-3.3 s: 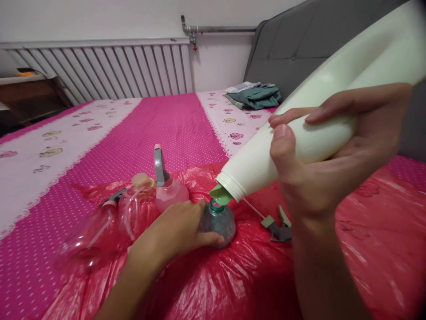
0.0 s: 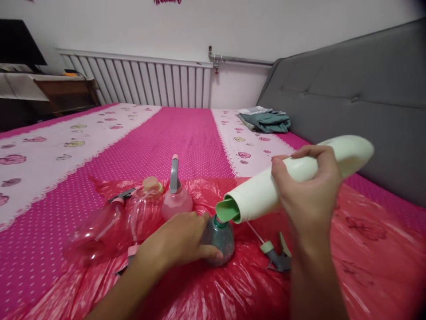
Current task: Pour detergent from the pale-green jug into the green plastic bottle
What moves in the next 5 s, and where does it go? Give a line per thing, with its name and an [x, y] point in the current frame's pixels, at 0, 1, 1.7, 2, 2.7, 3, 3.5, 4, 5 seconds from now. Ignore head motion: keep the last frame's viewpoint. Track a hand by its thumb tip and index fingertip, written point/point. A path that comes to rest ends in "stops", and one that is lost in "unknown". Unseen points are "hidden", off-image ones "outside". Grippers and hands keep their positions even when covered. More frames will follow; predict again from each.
pale-green detergent jug: [296, 176] [286, 186] [286, 194] [296, 193] [296, 193] [294, 193] [295, 183] [296, 174] [302, 168]
right hand: [275, 159]/[292, 156] [275, 160]/[281, 164] [272, 165]/[288, 162] [279, 164]/[295, 161] [275, 167]/[292, 162] [270, 168]/[288, 161] [267, 169]/[287, 157] [266, 168]/[288, 154] [268, 168]/[290, 154]

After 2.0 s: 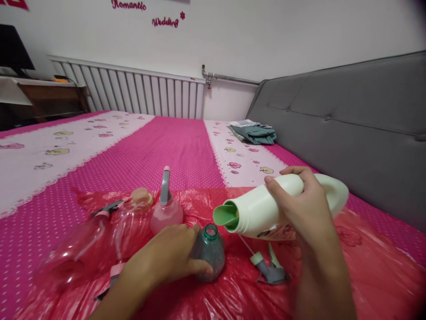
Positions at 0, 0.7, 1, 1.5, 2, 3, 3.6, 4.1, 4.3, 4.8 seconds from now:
pale-green detergent jug: [282, 204] [282, 204] [280, 205] [280, 196] [280, 188] [285, 182] [286, 180] [289, 178] [290, 176] [292, 174]
right hand: [265, 178]/[281, 174] [262, 180]/[278, 175] [258, 181]/[274, 174] [255, 182]/[273, 171] [254, 182]/[273, 169] [255, 182]/[274, 168] [255, 184]/[273, 169] [254, 188]/[275, 171] stops

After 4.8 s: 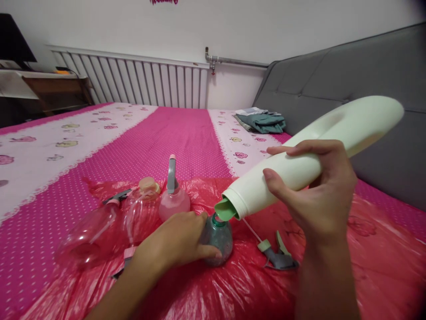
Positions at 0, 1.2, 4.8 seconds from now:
pale-green detergent jug: [309, 157] [318, 147] [311, 181]
left hand: [218, 255]/[207, 236] [218, 254]/[206, 236] outside
right hand: [263, 176]/[289, 155] [262, 177]/[289, 156] [317, 163]/[332, 153]

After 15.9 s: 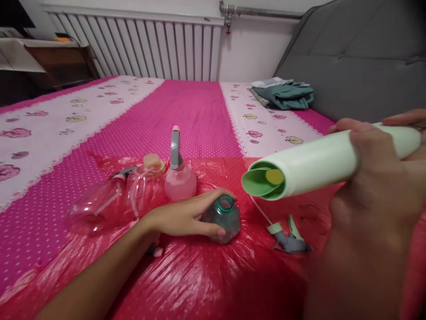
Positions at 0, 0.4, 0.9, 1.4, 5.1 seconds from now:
pale-green detergent jug: [333, 160] [322, 162] [320, 163] [319, 163] hidden
left hand: [227, 238]/[237, 201] [229, 236]/[236, 206] [233, 239]/[239, 205] [231, 235]/[232, 214] [230, 257]/[228, 218]
right hand: [358, 131]/[385, 131] [341, 136]/[372, 132] [339, 137]/[366, 130] [338, 135]/[364, 128] unknown

